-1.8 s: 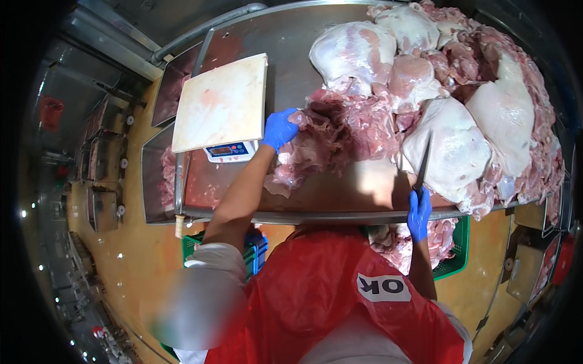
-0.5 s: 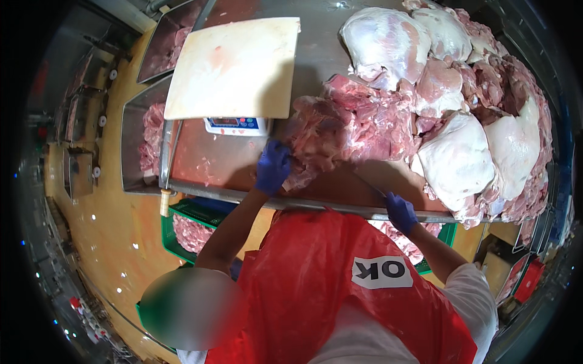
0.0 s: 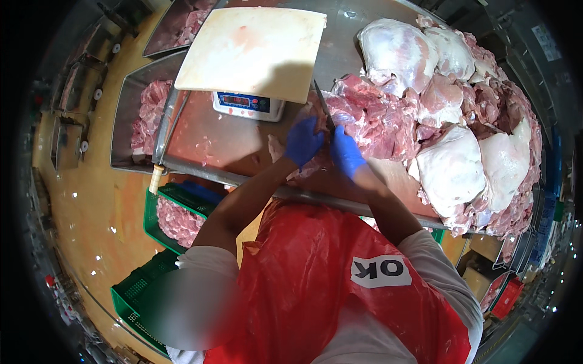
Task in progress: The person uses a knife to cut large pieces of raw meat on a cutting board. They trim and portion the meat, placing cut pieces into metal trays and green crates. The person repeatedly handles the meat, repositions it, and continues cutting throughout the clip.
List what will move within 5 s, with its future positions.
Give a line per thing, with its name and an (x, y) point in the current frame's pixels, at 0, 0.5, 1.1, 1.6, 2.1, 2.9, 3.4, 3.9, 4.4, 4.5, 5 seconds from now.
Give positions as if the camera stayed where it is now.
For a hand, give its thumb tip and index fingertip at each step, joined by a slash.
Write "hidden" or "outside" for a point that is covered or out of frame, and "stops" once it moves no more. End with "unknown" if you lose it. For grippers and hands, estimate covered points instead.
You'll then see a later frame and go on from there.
black-handled butcher knife: (325, 111) (353, 159) (307, 122) (350, 159) (316, 128) (306, 138) (347, 174) (357, 207) (365, 239) (365, 264) (367, 294)
large slab of raw meat: (355, 126) (348, 137) (357, 134) (357, 140) (363, 136) (356, 138) (344, 138) (359, 146) (329, 168) stops
pale fatty meat trimming: hidden hidden hidden hidden (311, 148) (298, 163) (299, 183) (337, 171) hidden hidden hidden
left hand: (322, 131)/(317, 125) (312, 135)/(305, 119) (304, 148)/(300, 141) (310, 148)/(305, 135) (303, 159)/(300, 156) (290, 174)/(289, 173) (299, 192)/(296, 188) (334, 175)/(325, 174) (367, 247)/(380, 245) (406, 257)/(421, 248) (423, 226)/(440, 227)
right hand: (335, 138)/(338, 132) (366, 191)/(369, 189) (321, 147)/(325, 143) (369, 183)/(369, 179) (336, 153)/(338, 147) (324, 162)/(328, 155) (360, 182)/(355, 179) (343, 197)/(339, 194) (362, 255)/(359, 256) (361, 267)/(355, 268) (364, 293)/(358, 292)

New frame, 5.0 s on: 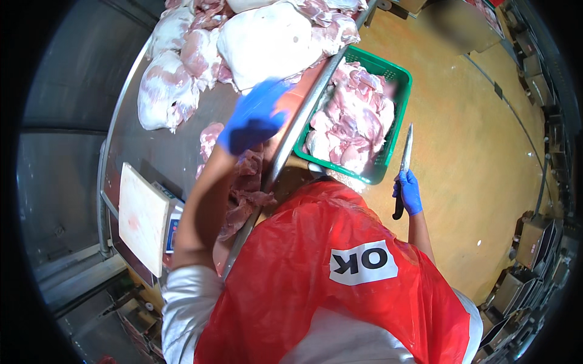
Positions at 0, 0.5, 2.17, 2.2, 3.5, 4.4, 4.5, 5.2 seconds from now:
black-handled butcher knife: (404, 168) (322, 100) (292, 112) (283, 109) (219, 130) (240, 142) (269, 145) (205, 146)
large slab of raw meat: (241, 182) (238, 179) (238, 131) (236, 131) (254, 147) (250, 151) (247, 154) (240, 162)
left hand: (283, 111)/(289, 87) (235, 218)/(213, 222) (243, 162)/(227, 150) (248, 163)/(227, 151) (218, 137)/(217, 137) (207, 140)/(202, 140) (206, 140)/(200, 139) (202, 165)/(196, 160)
right hand: (402, 171)/(398, 178) (329, 115)/(331, 118) (298, 128)/(303, 131) (290, 124)/(296, 126) (224, 138)/(228, 135) (256, 149)/(257, 148) (251, 152)/(253, 151) (223, 146)/(221, 140)

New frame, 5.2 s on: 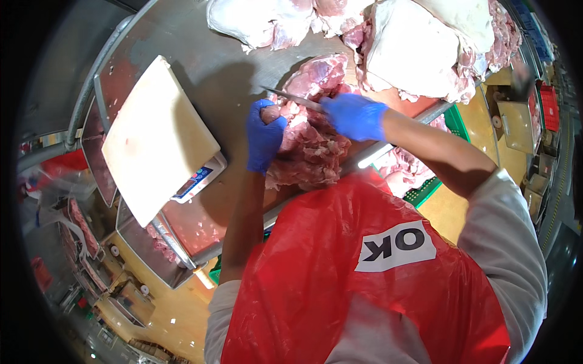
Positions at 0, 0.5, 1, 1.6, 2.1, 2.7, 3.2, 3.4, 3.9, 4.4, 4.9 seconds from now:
black-handled butcher knife: (305, 102) (333, 122) (365, 127) (328, 117) (309, 101) (313, 114) (313, 102) (319, 107) (315, 118) (296, 123) (303, 131)
large slab of raw meat: (312, 132) (315, 127) (307, 125) (301, 114) (289, 104) (275, 108) (280, 108) (278, 106) (279, 123) (274, 131) (276, 142)
left hand: (281, 118)/(276, 107) (291, 123)/(282, 111) (273, 138)/(261, 124) (285, 141)/(262, 125) (267, 130)/(248, 115) (250, 123)/(232, 115) (259, 127)/(242, 117) (253, 135)/(235, 126) (260, 155)/(241, 148) (260, 163)/(242, 156) (260, 175)/(243, 170)
right hand: (333, 119)/(330, 109) (351, 138)/(346, 138) (394, 132)/(391, 126) (349, 134)/(347, 127) (332, 118)/(330, 110) (331, 127)/(332, 122) (326, 119)/(326, 114) (342, 122)/(342, 116) (342, 135)/(340, 129) (319, 133)/(317, 125) (321, 140)/(321, 134)

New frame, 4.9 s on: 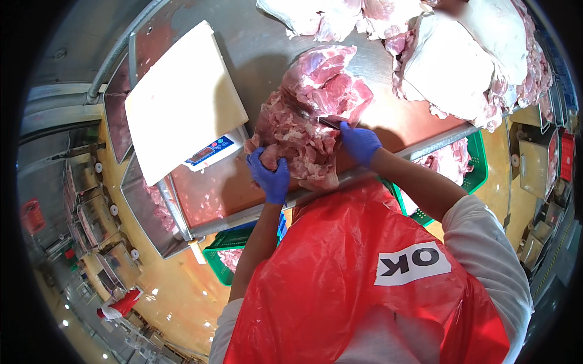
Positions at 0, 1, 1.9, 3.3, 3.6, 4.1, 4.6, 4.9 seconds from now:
black-handled butcher knife: (330, 124) (394, 129) (352, 140) (221, 67) (316, 100) (350, 155) (282, 94) (220, 54)
large slab of raw meat: (301, 129) (284, 158) (286, 162) (173, 103) stops
small pink meat trimming: hidden hidden hidden (145, 152) (170, 180) (102, 187) (187, 295) hidden
left hand: (279, 158)/(263, 149) (261, 178)/(247, 174) (249, 174)/(246, 161) (154, 150)/(156, 147) (182, 183)/(183, 187) (79, 185)/(89, 158) (175, 294)/(180, 289) (208, 287)/(203, 293)
right hand: (346, 135)/(347, 130) (410, 134)/(408, 130) (363, 150)/(365, 150) (220, 66)/(220, 73) (316, 97)/(311, 104) (343, 175)/(336, 176) (275, 85)/(278, 95) (220, 55)/(222, 65)

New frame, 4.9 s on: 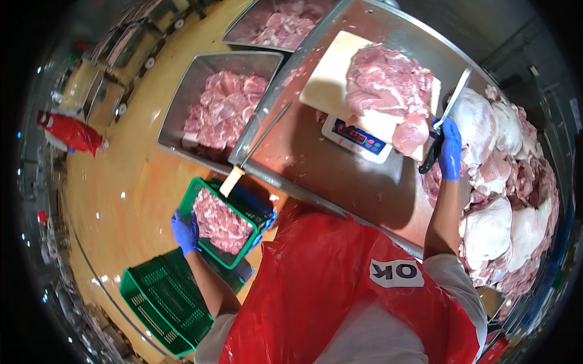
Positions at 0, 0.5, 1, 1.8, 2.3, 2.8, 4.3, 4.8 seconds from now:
black-handled butcher knife: (445, 118) (418, 132) (443, 176) (425, 97) (378, 120) (359, 100) (386, 159) (452, 177)
large slab of raw meat: (390, 91) (384, 92) (382, 94) (381, 100) (371, 87) (372, 67) (372, 97) (372, 97)
small pink meat trimming: hidden hidden hidden hidden hidden (405, 56) (426, 11) (205, 180)
left hand: (190, 213)/(177, 211) (383, 75)/(373, 48) (394, 63)/(403, 62) (408, 80)/(410, 75) (415, 72)/(416, 69) (415, 55)/(413, 55) (420, 3)/(417, 2) (204, 183)/(204, 173)
right hand: (445, 119)/(437, 122) (414, 140)/(403, 134) (441, 177)/(431, 175) (417, 94)/(413, 97) (380, 95)/(379, 92) (360, 78)/(359, 81) (398, 171)/(396, 175) (455, 165)/(451, 173)

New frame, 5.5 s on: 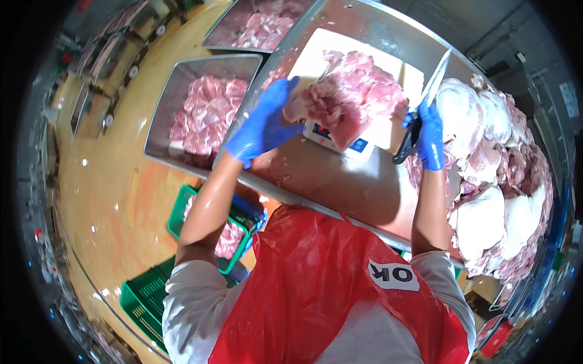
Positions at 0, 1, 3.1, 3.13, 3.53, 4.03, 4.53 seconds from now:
black-handled butcher knife: (422, 107) (395, 122) (405, 121) (400, 119) (405, 95) (357, 78) (329, 76)
large slab of raw meat: (351, 96) (365, 93) (361, 97) (361, 97) (360, 93) (361, 80) (362, 79)
left hand: (298, 123)/(296, 84) (352, 86)/(353, 70) (285, 114)/(287, 99) (318, 93)/(322, 77) (357, 61)/(357, 56) (339, 60)/(338, 61) (331, 57)/(328, 58)
right hand: (424, 105)/(417, 109) (391, 127)/(385, 132) (402, 120)/(397, 121) (397, 115)/(393, 117) (393, 112)/(390, 116) (350, 76)/(346, 85) (317, 87)/(311, 86)

